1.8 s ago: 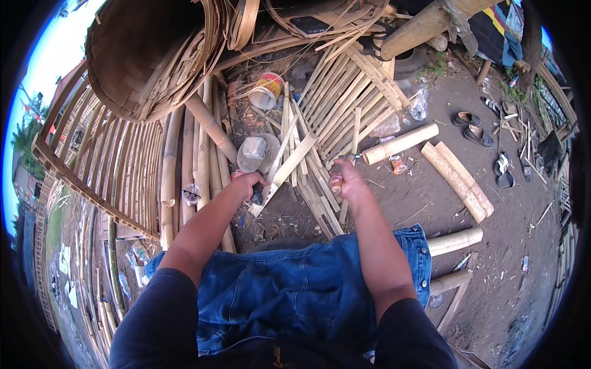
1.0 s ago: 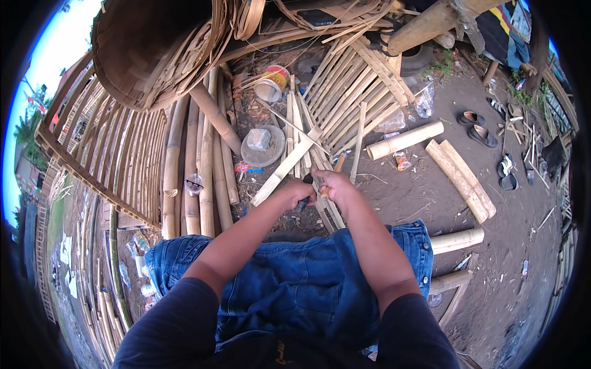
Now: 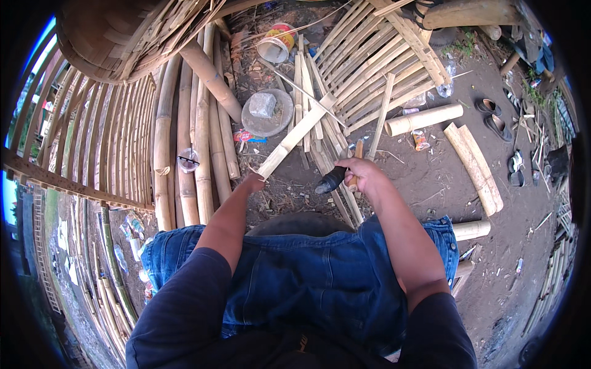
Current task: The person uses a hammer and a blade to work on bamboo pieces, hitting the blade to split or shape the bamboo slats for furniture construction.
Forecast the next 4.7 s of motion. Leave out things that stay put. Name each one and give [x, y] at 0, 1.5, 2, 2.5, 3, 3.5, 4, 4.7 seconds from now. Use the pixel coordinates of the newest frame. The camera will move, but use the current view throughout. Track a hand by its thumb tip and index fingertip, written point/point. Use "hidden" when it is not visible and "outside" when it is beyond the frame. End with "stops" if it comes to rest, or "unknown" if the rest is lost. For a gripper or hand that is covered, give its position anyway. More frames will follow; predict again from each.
hammer with wooden handle: [357, 157] [351, 155] [351, 151] [353, 152] [351, 152] [349, 146] [332, 124] [318, 121]
machete with black handle: [337, 174] [332, 175] [331, 169] [334, 171] [336, 173] [335, 168] [304, 150] [292, 152]
wide pale bamboo slat: [294, 138] [280, 125] [264, 127] [238, 186] [247, 167] [252, 163] [260, 163] [268, 163]
left hand: [263, 186]/[264, 181] [234, 154]/[228, 148] [222, 102]/[218, 92] [213, 148]/[213, 143] [241, 139]/[234, 127] [252, 139]/[248, 129] [269, 141]/[262, 128] [279, 143]/[267, 127]
right hand: [335, 162]/[341, 163] [332, 162]/[336, 164] [332, 158]/[335, 160] [335, 160]/[336, 161] [336, 162]/[337, 162] [333, 158]/[336, 159] [315, 172]/[327, 163] [306, 188]/[318, 174]

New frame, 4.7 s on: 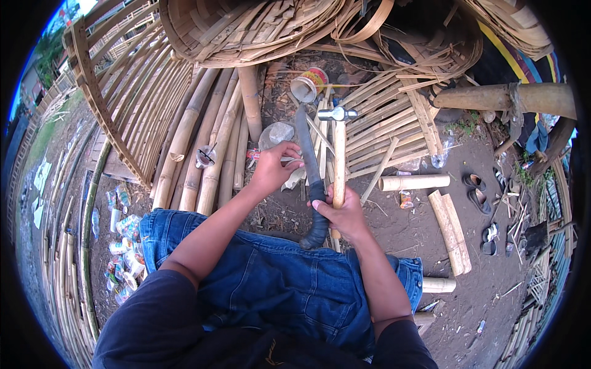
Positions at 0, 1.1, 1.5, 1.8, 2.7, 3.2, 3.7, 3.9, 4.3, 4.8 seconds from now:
hammer with wooden handle: [339, 157] [328, 156] [315, 161] [326, 154] [341, 153] [324, 151] [320, 151] [321, 150] [324, 148] [325, 145]
machete with black handle: [313, 173] [307, 170] [300, 179] [289, 173] [300, 180] [296, 181] [293, 181] [292, 181] [291, 184] [288, 185]
left hand: [303, 165]/[298, 150] [310, 194]/[305, 197] [306, 219]/[303, 200] [289, 203]/[288, 202] [290, 213]/[288, 215] [289, 212]/[288, 210] [285, 214]/[286, 212] [285, 216]/[286, 214] [285, 219]/[285, 217] [281, 225]/[282, 224]
right hand: [315, 204]/[327, 196] [304, 202]/[318, 197] [297, 199]/[308, 199] [306, 190]/[316, 189] [313, 178]/[323, 183] [311, 176]/[321, 185] [309, 176]/[320, 184] [308, 176]/[319, 185] [309, 174]/[320, 183] [311, 172]/[322, 181]

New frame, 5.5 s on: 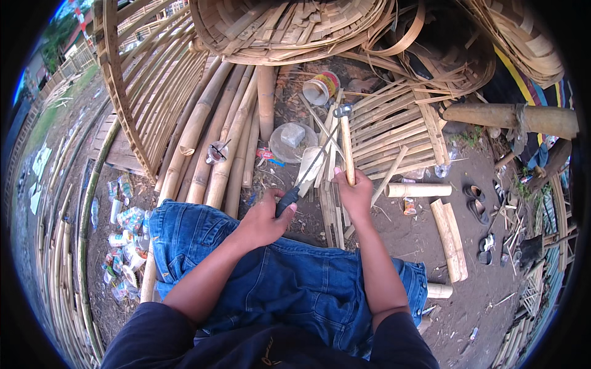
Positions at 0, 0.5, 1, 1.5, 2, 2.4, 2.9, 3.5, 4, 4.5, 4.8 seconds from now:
hammer with wooden handle: [347, 145] [347, 146] [337, 150] [396, 117] [363, 130] [413, 69] [380, 114] [336, 131] [313, 114] [319, 108] [342, 122]
machete with black handle: [306, 174] [295, 161] [292, 160] [294, 166] [290, 154] [286, 156] [299, 164] [274, 155] [281, 160] [282, 162] [291, 166]
wide pale bamboo slat: [310, 167] [306, 166] [298, 163] [298, 160] [290, 157] [288, 154] [296, 157] [269, 150] [274, 150] [286, 157] [294, 160]
left hand: [289, 204]/[280, 195] [281, 187]/[272, 195] [283, 187]/[268, 196] [283, 190]/[270, 198] [281, 186]/[268, 197] [284, 188]/[273, 196] [299, 193]/[298, 201] [291, 180]/[290, 191] [295, 183]/[293, 195] [295, 186]/[291, 195] [301, 190]/[296, 199]
right hand: [336, 172]/[343, 181] [348, 172]/[350, 182] [350, 174]/[356, 180] [380, 151]/[381, 160] [373, 163]/[380, 175] [406, 120]/[405, 138] [381, 153]/[387, 172] [348, 158]/[358, 168] [303, 150]/[315, 139] [293, 138]/[306, 137] [306, 142]/[318, 147]

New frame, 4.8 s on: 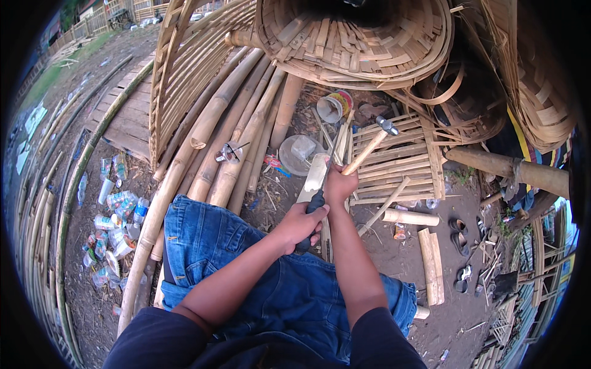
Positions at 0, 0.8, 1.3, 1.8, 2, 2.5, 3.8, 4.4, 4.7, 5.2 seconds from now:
hammer with wooden handle: [367, 149] [378, 150] [411, 132] [368, 181] [375, 169] [445, 121] [342, 227] [503, 143] [346, 208] [446, 117]
machete with black handle: [323, 184] [332, 191] [331, 188] [333, 203] [326, 191] [326, 188] [321, 185] [314, 184] stops
wide pale bamboo slat: [315, 176] [324, 185] [324, 182] [329, 191] [322, 183] [322, 181] [320, 177] [316, 177] stops
left hand: [330, 208]/[321, 216] [329, 206]/[324, 222] [327, 205]/[322, 221] [333, 214]/[326, 230] [325, 205]/[320, 222] [323, 205]/[318, 222] [317, 204]/[312, 219] [307, 197]/[305, 214] stops
right hand: [330, 161]/[340, 168] [380, 175]/[378, 187] [416, 169]/[415, 181] [375, 201]/[380, 211] [382, 195]/[387, 206] [426, 166]/[423, 178] [349, 232]/[358, 233] [471, 160]/[456, 159] [350, 216]/[358, 223] [431, 151]/[423, 163]

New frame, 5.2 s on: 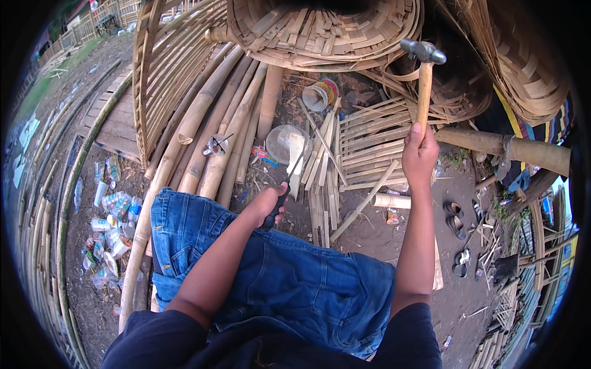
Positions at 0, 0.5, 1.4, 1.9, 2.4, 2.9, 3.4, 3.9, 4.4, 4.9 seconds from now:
hammer with wooden handle: [424, 92] [335, 203] [347, 162] [345, 162] [344, 163] [341, 162] [338, 161] [367, 156] [332, 161] [390, 177]
machete with black handle: [293, 172] [277, 169] [299, 156] [291, 154] [292, 158] [288, 152] [295, 154] [293, 152] [285, 154] [294, 157]
wide pale bamboo slat: [295, 160] [283, 159] [307, 160] [306, 156] [308, 162] [305, 153] [307, 153] [303, 153] [299, 150] [307, 153]
left hand: [285, 183]/[286, 200] [273, 179]/[275, 196] [274, 183]/[265, 174] [264, 173]/[256, 166] [263, 175]/[255, 167] [262, 171]/[254, 164] [267, 176]/[257, 170] [256, 168]/[252, 166] [254, 169]/[250, 165] [257, 171]/[254, 169]
right hand: [410, 127]/[405, 140] [339, 209]/[347, 216] [351, 181]/[351, 191] [350, 183]/[351, 193] [349, 184]/[351, 195] [345, 182]/[348, 193] [342, 182]/[346, 192] [355, 174]/[355, 184] [336, 180]/[340, 191] [363, 179]/[357, 188]

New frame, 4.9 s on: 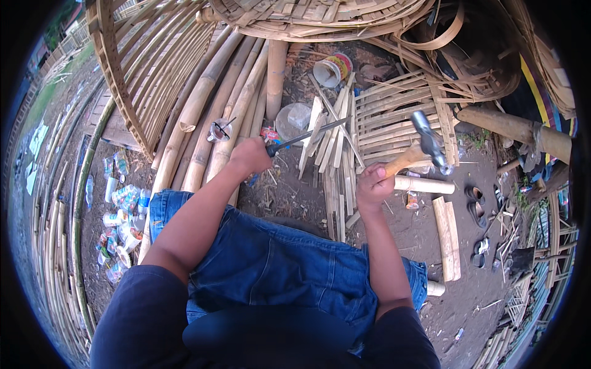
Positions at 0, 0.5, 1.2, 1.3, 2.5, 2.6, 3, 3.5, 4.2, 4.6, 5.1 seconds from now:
hammer with wooden handle: [404, 161] [338, 148] [330, 179] [335, 166] [454, 131] [457, 164] [332, 153] [398, 91] [331, 153] [436, 66] [351, 160]
machete with black handle: [298, 139] [292, 140] [271, 134] [279, 134] [274, 146] [275, 147] [261, 139] [294, 150] [298, 153] [296, 147] [273, 145]
wide pale bamboo slat: [312, 135] [305, 133] [281, 128] [291, 127] [289, 134] [290, 134] [270, 130] [305, 140] [308, 143] [303, 139] [282, 132]
left hand: [258, 157]/[256, 155] [262, 161]/[257, 155] [257, 159]/[251, 154] [258, 161]/[253, 155] [258, 166]/[251, 159] [259, 166]/[252, 160] [253, 166]/[246, 161] [266, 165]/[260, 158] [266, 166]/[262, 159] [267, 166]/[262, 161] [260, 167]/[255, 161]
right hand: [374, 163]/[367, 173] [342, 168]/[348, 177] [334, 186]/[342, 196] [339, 179]/[345, 191] [409, 109]/[405, 135] [417, 111]/[405, 138] [331, 173]/[329, 178] [389, 114]/[378, 138] [333, 162]/[336, 176] [419, 100]/[403, 116] [352, 168]/[350, 185]

